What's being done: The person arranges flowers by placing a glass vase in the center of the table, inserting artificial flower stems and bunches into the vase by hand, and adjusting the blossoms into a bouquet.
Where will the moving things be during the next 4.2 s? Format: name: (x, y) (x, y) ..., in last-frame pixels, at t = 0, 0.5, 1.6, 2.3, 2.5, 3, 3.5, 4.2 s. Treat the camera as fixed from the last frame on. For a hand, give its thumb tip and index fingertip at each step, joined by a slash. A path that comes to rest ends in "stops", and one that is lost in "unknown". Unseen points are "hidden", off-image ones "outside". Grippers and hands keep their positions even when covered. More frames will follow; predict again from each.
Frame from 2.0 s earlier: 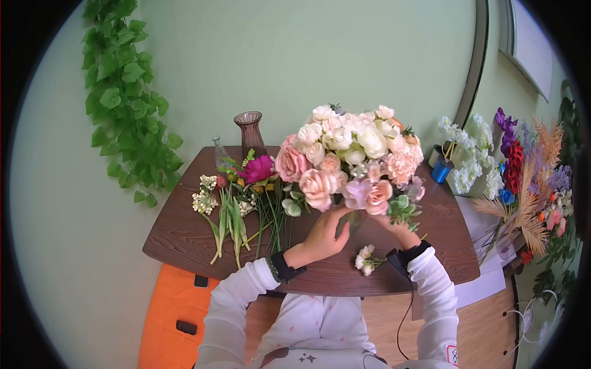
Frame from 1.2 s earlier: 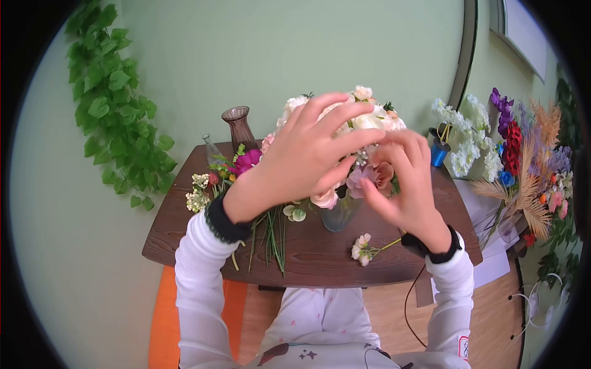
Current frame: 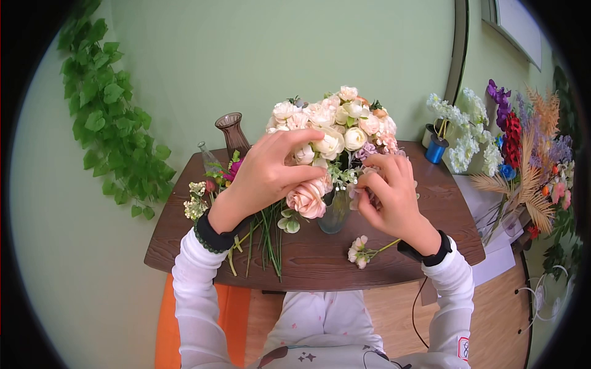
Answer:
left hand: (310, 178)/(317, 170) (322, 164)/(337, 141) (319, 167)/(330, 157) (319, 169)/(337, 156) (312, 167)/(331, 147) (270, 192)/(267, 181) (323, 186)/(324, 179) (300, 179)/(315, 181)
right hand: (366, 191)/(366, 183) (353, 189)/(341, 160) (369, 171)/(361, 156) (375, 166)/(361, 153) (376, 168)/(364, 152) (371, 172)/(365, 134) (334, 166)/(328, 147) (339, 148)/(336, 133)

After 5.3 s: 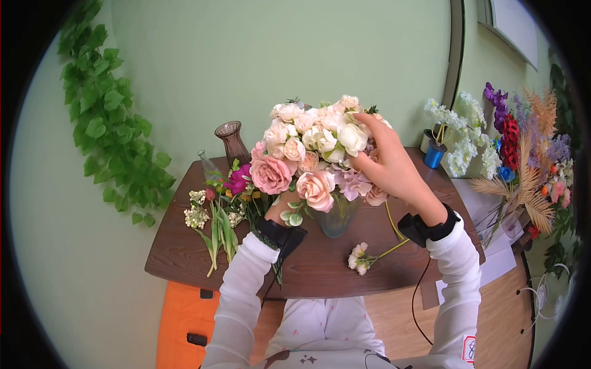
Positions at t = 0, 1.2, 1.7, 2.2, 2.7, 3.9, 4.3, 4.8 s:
left hand: (315, 192)/(321, 181) (321, 185)/(326, 176) (329, 196)/(332, 187) (295, 207)/(298, 197) (273, 115)/(269, 105) (327, 122)/(328, 105) (323, 129)/(328, 114) (312, 140)/(316, 110)
right hand: (359, 152)/(362, 118) (365, 149)/(366, 143) (360, 137)/(360, 119) (348, 159)/(351, 141) (348, 149)/(352, 137) (346, 147)/(341, 136) (346, 141)/(341, 127) (350, 135)/(343, 111)

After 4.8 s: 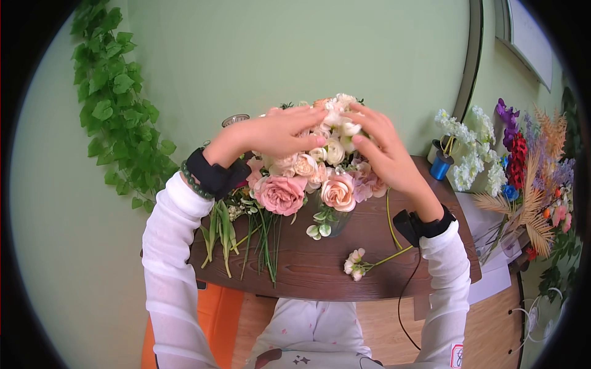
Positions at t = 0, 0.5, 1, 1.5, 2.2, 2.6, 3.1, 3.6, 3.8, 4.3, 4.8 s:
left hand: (320, 141)/(326, 111) (317, 108)/(312, 106) (320, 129)/(319, 113) (314, 122)/(322, 112) (319, 104)/(324, 93) (318, 130)/(311, 126) (329, 126)/(320, 120) (331, 116)/(326, 120) (330, 114)/(324, 118) (328, 119)/(328, 115) (345, 160)/(367, 134)
right hand: (359, 140)/(353, 115) (341, 140)/(340, 119) (339, 147)/(338, 129) (338, 144)/(333, 128) (343, 142)/(340, 127) (352, 136)/(351, 126) (356, 135)/(354, 126) (349, 137)/(348, 126) (347, 137)/(347, 125) (366, 135)/(365, 104) (367, 153)/(369, 133)

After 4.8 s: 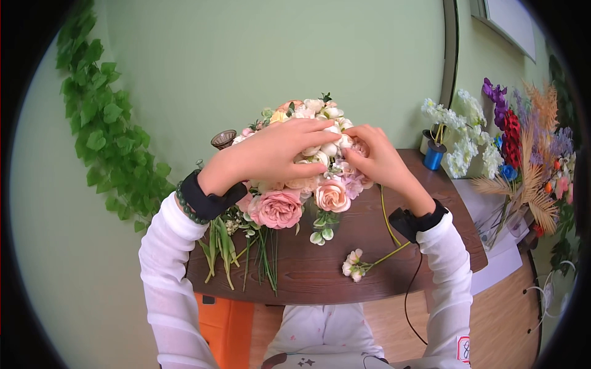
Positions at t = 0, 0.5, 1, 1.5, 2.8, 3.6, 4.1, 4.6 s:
pink and white artificial flower bouquet: (305, 164) (305, 163) (313, 158) (321, 160) (316, 161) (316, 160) (314, 160) (308, 160)
left hand: (320, 165)/(340, 136) (307, 160)/(333, 144) (283, 157)/(302, 159) (306, 164)/(317, 132) (314, 170)/(312, 159) (313, 163)/(313, 157) (307, 149)/(307, 134) (222, 167)/(226, 157)
right hand: (346, 154)/(346, 134) (342, 151)/(347, 142) (340, 191)/(331, 172) (338, 155)/(336, 149) (349, 151)/(351, 144) (339, 148)/(329, 125) (341, 148)/(335, 125) (411, 147)/(403, 132)

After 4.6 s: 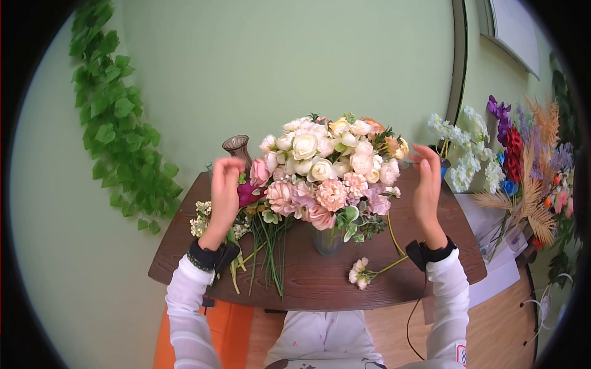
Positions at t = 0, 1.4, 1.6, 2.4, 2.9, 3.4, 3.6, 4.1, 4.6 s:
pink and white artificial flower bouquet: (325, 170) (328, 171) (328, 173) (326, 174) (322, 177) (324, 179) (325, 180) (318, 184) (334, 194)
left hand: (241, 171)/(245, 162) (324, 215)/(324, 203) unknown
right hand: (422, 162)/(415, 148) (354, 208)/(362, 181) (355, 209)/(359, 184) (384, 148)/(382, 126) (370, 172)/(367, 157) (378, 163)/(372, 141) (371, 148)/(367, 121) (326, 179)/(317, 173) (380, 167)/(372, 162)

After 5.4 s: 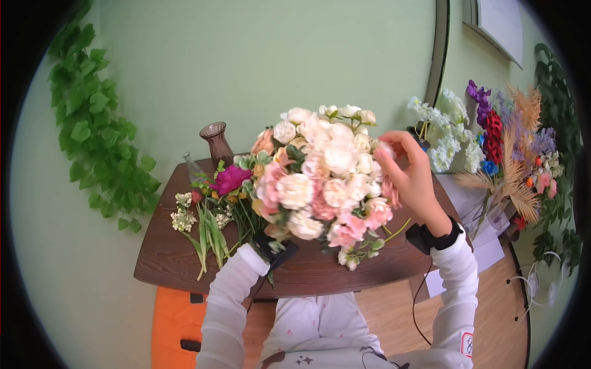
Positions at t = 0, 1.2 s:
right hand: (378, 155)/(384, 144) (390, 151)/(382, 132)

